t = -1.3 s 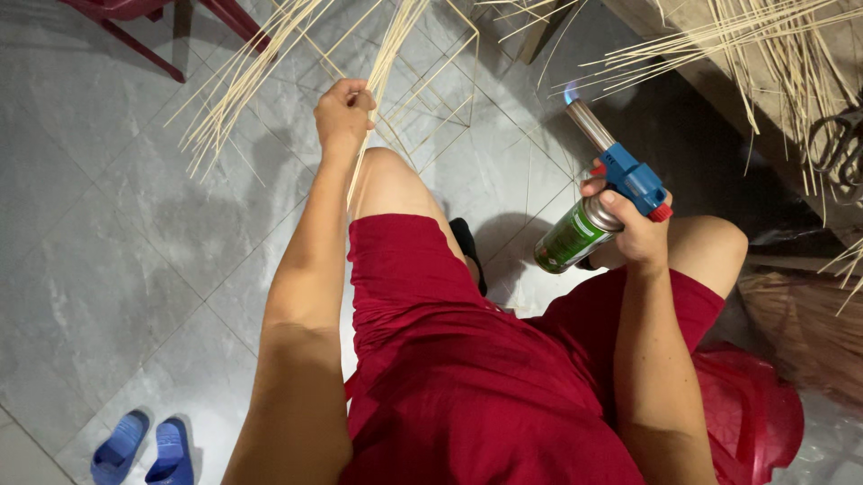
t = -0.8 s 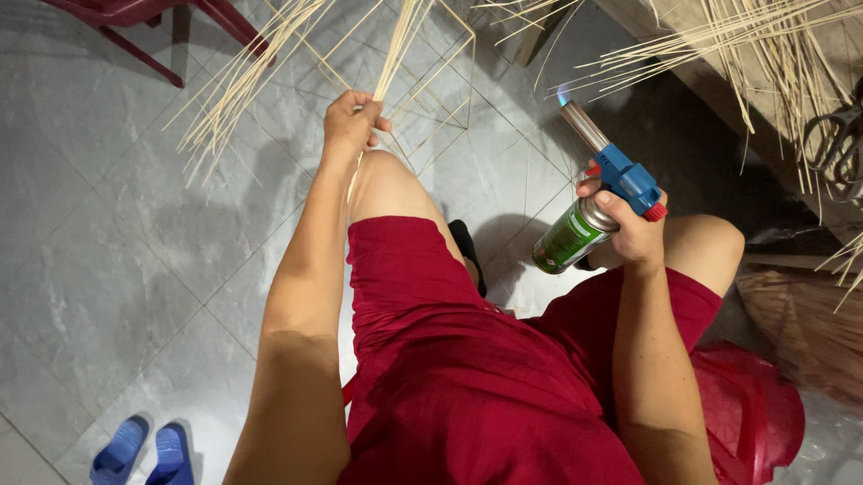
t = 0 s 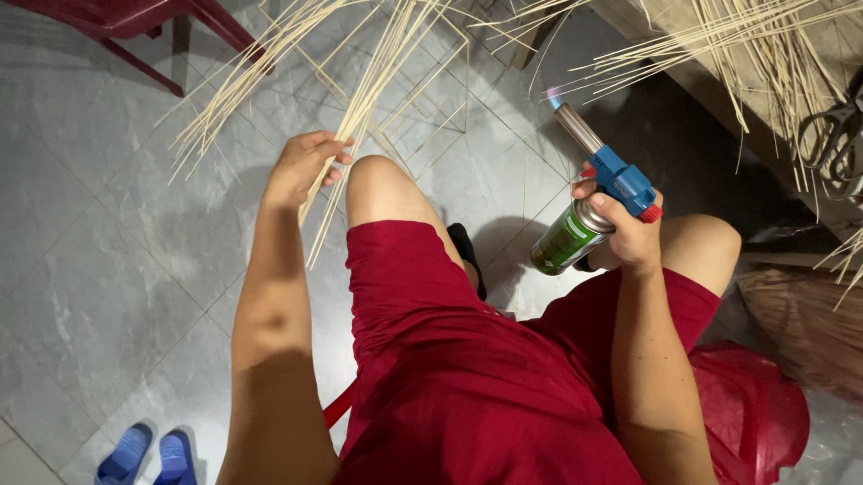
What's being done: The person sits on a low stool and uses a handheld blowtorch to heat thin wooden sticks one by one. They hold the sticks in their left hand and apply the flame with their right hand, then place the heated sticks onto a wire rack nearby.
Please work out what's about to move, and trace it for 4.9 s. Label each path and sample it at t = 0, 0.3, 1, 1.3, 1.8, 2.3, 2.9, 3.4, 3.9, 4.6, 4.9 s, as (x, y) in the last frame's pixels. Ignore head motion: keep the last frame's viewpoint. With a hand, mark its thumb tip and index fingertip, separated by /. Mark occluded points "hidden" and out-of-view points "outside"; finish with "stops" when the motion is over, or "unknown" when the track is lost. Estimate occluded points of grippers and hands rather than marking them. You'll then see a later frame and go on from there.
bunch of thin wooden sticks: (356, 110) (345, 119) (327, 130) (340, 124) (313, 140) (273, 135) (411, 117) (474, 127) (478, 131) (473, 136) (472, 135)
left hand: (343, 145)/(350, 144) (323, 152)/(334, 152) (297, 183)/(304, 186) (312, 178)/(321, 178) (275, 197)/(283, 202) (238, 201)/(254, 205) (379, 180)/(391, 179) (428, 180)/(439, 182) (432, 185)/(443, 183) (425, 190)/(435, 183) (425, 189)/(436, 184)
right hand: (595, 197)/(593, 167) (592, 195)/(589, 168) (588, 195)/(583, 168) (587, 196)/(583, 166) (587, 195)/(582, 167) (591, 192)/(586, 163) (594, 203)/(589, 171) (588, 213)/(581, 178) (593, 205)/(589, 172) (594, 198)/(592, 168) (589, 198)/(586, 166)

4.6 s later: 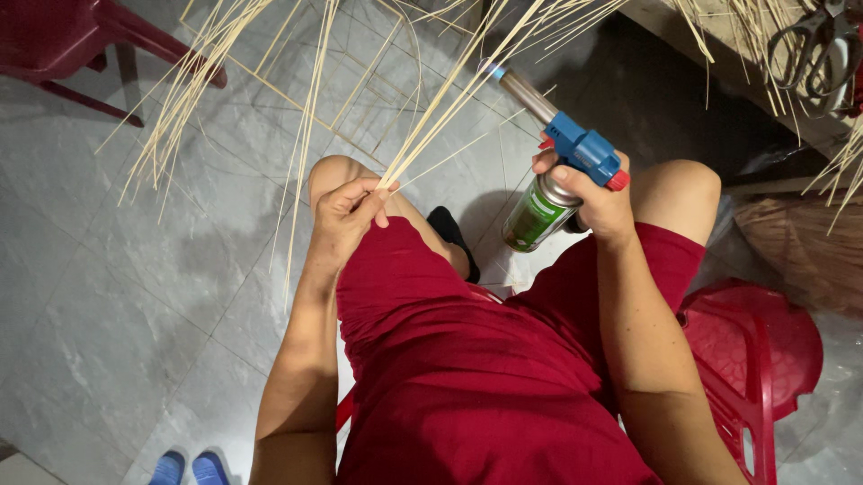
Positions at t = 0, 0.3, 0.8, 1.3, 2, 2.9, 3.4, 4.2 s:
blue blowtorch with green gas canister: (566, 160) (564, 161) (591, 144) (593, 146) (587, 154) (585, 157) (604, 147) (605, 145)
bunch of thin wooden sticks: (425, 128) (423, 128) (387, 122) (362, 123) (414, 135) (402, 131) (411, 132) (438, 132)
left hand: (387, 193)/(396, 183) (386, 192)/(396, 185) (357, 189)/(366, 182) (339, 187)/(349, 176) (373, 203)/(385, 193) (364, 199)/(374, 189) (372, 197)/(382, 185) (390, 198)/(403, 186)
right hand: (557, 173)/(551, 141) (553, 173)/(545, 140) (581, 153)/(579, 117) (586, 157)/(582, 120) (578, 163)/(574, 128) (576, 169)/(568, 136) (596, 156)/(592, 119) (595, 154)/(593, 117)

